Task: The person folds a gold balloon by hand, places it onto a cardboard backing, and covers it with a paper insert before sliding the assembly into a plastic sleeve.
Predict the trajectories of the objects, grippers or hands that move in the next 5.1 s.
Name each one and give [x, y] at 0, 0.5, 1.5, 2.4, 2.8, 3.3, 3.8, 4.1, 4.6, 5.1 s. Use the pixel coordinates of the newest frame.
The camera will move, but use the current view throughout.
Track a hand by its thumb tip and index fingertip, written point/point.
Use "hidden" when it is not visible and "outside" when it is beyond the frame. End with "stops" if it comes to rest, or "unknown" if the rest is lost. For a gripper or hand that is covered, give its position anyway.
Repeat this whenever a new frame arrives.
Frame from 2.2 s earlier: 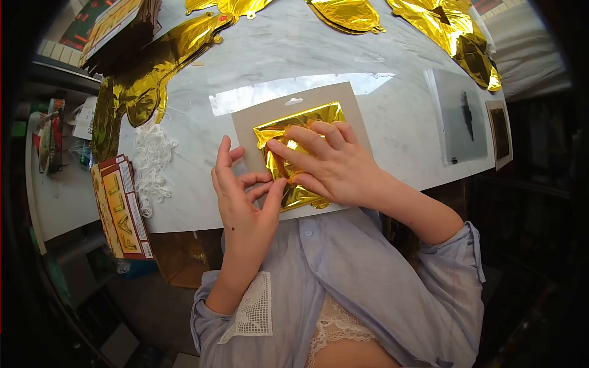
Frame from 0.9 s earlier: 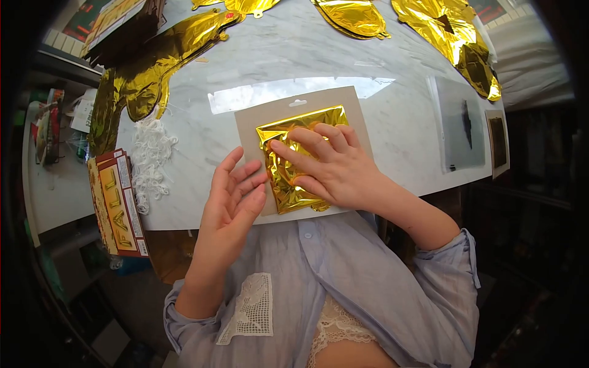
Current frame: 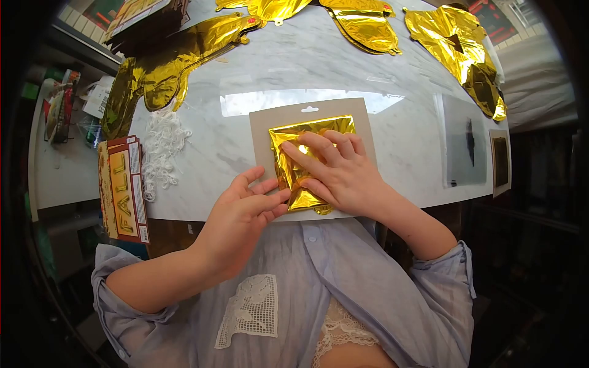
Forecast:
left hand: [278, 193]/[265, 170] [274, 199]/[268, 181] [277, 179]/[273, 172] [281, 176]/[282, 177] [292, 171]/[286, 177] [279, 174]/[262, 168] [278, 178]/[265, 179] [273, 199]/[270, 188] [287, 221]/[282, 192] [284, 211]/[276, 194]

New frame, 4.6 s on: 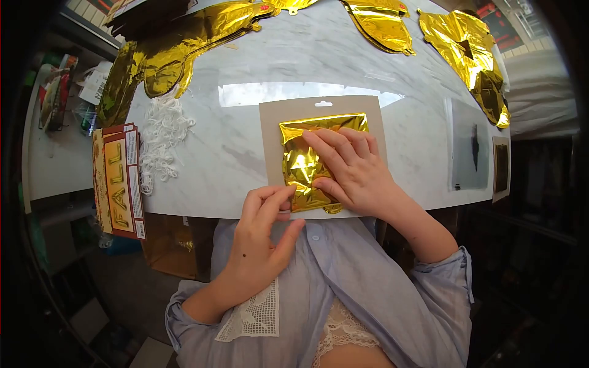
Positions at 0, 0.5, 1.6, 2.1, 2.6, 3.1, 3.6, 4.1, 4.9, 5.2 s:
gold foil balloon: [325, 162] [325, 163] [324, 162] [324, 162] [326, 160] [338, 160] [326, 160] stops
left hand: [297, 220]/[293, 189] [293, 209]/[285, 191] [290, 208]/[294, 172] [293, 208]/[291, 147] [321, 196]/[308, 122] [319, 198]/[307, 125] [320, 198]/[305, 123] [269, 180]/[264, 152] [275, 179]/[284, 160] [271, 176]/[291, 154]
right hand: [316, 184]/[309, 134] [315, 183]/[305, 137] [316, 182]/[302, 141] [315, 182]/[304, 137] [312, 181]/[307, 131] [362, 146]/[363, 90] [330, 170]/[334, 111] [326, 182]/[324, 119] stops

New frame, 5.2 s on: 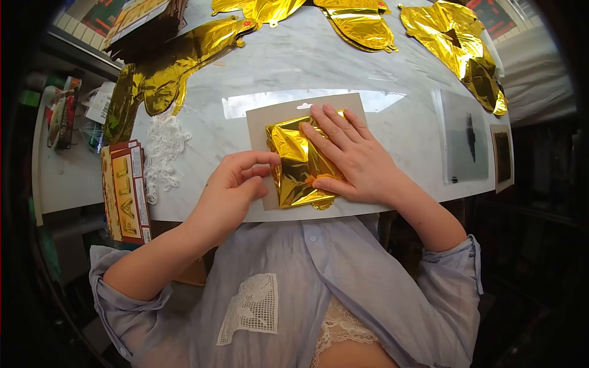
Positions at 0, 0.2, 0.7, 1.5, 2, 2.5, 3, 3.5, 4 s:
gold foil balloon: [309, 160] [310, 160] [310, 161] [309, 144] [311, 148] [301, 157] [304, 156] stops
left hand: [259, 181]/[277, 159] [266, 186]/[283, 161] [262, 177]/[278, 129] [275, 133]/[290, 124] [271, 130]/[295, 43] [339, 225]/[358, 175] unknown
right hand: [312, 183]/[306, 123] [312, 183]/[307, 123] [314, 191]/[309, 120] [343, 171]/[338, 140] [389, 137]/[382, 126] [361, 155]/[364, 153] [355, 127]/[341, 104] [346, 124]/[340, 116] [347, 138]/[346, 128]

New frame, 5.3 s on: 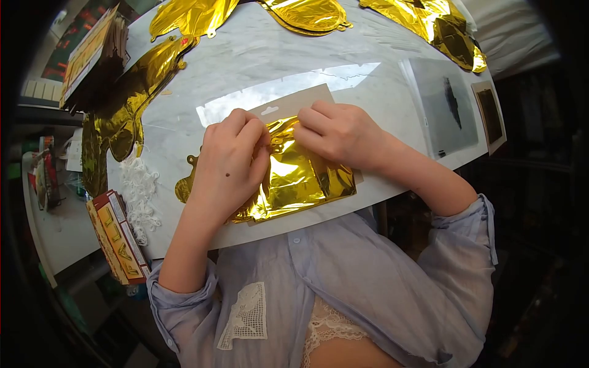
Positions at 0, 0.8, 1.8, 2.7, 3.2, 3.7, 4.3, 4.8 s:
gold foil balloon: [276, 172] [277, 172] [276, 166] [255, 174] [258, 170] [250, 173] [251, 172] [260, 170]
printed FALL paper insert: [114, 241] [114, 241] [114, 241] [114, 241] [114, 241] [114, 241] [122, 251] [169, 166]
left hand: [260, 150]/[263, 138] [273, 164]/[286, 141] [271, 174]/[285, 139] [147, 275]/[124, 250] [266, 257]/[281, 245] [154, 290]/[130, 268] [143, 292]/[133, 277] [215, 256]/[197, 243]
right hand: [310, 141]/[310, 135] [309, 145]/[308, 136] [319, 155]/[295, 128] [313, 159]/[283, 136] stops

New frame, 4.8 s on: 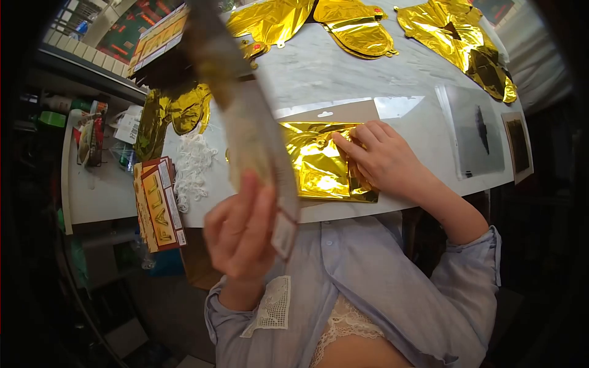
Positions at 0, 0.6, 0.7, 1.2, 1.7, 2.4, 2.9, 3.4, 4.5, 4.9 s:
gold foil balloon: [311, 161] [298, 157] [299, 157] [297, 160] [297, 159] [298, 155] [299, 157] [305, 159] [304, 157] [300, 158]
printed FALL paper insert: [247, 129] [361, 154] [364, 157] [369, 165] [372, 165] [357, 174] [355, 177] [397, 126] [368, 132] [352, 154]
left hand: [264, 210]/[255, 191] [351, 209]/[348, 159] [351, 221]/[352, 171] [349, 230]/[347, 180] [344, 227]/[349, 183] [288, 179]/[299, 155] [308, 160]/[323, 138] [307, 158]/[322, 136] [307, 156]/[320, 139] [306, 157]/[310, 137]
right hand: [356, 161]/[338, 136] [354, 176]/[342, 143] [365, 158]/[346, 140] [373, 152]/[351, 137] [372, 141]/[357, 128] [367, 151]/[361, 133] [405, 123]/[386, 106] [379, 164]/[379, 150] [378, 182]/[369, 157] [342, 167]/[333, 128]

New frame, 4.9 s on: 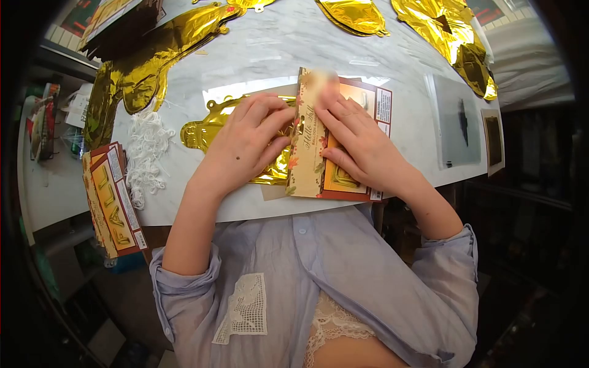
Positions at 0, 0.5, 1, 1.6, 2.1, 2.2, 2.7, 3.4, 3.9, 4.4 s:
gold foil balloon: [278, 141] [273, 142] [268, 141] [264, 140] [260, 140] [260, 140] [259, 138] [266, 139] [295, 145] [300, 148]
printed FALL paper insert: [339, 138] [335, 139] [331, 140] [320, 140] [322, 141] [322, 141] [325, 143] [325, 142] [326, 141] [330, 139]
left hand: [284, 139]/[290, 116] [267, 138]/[274, 128] [255, 175]/[264, 153] [254, 173]/[263, 151] [212, 201]/[183, 165] [208, 227]/[185, 183] [223, 168]/[228, 154] [262, 180]/[256, 151] [268, 146]/[282, 116] [295, 156]/[296, 100]

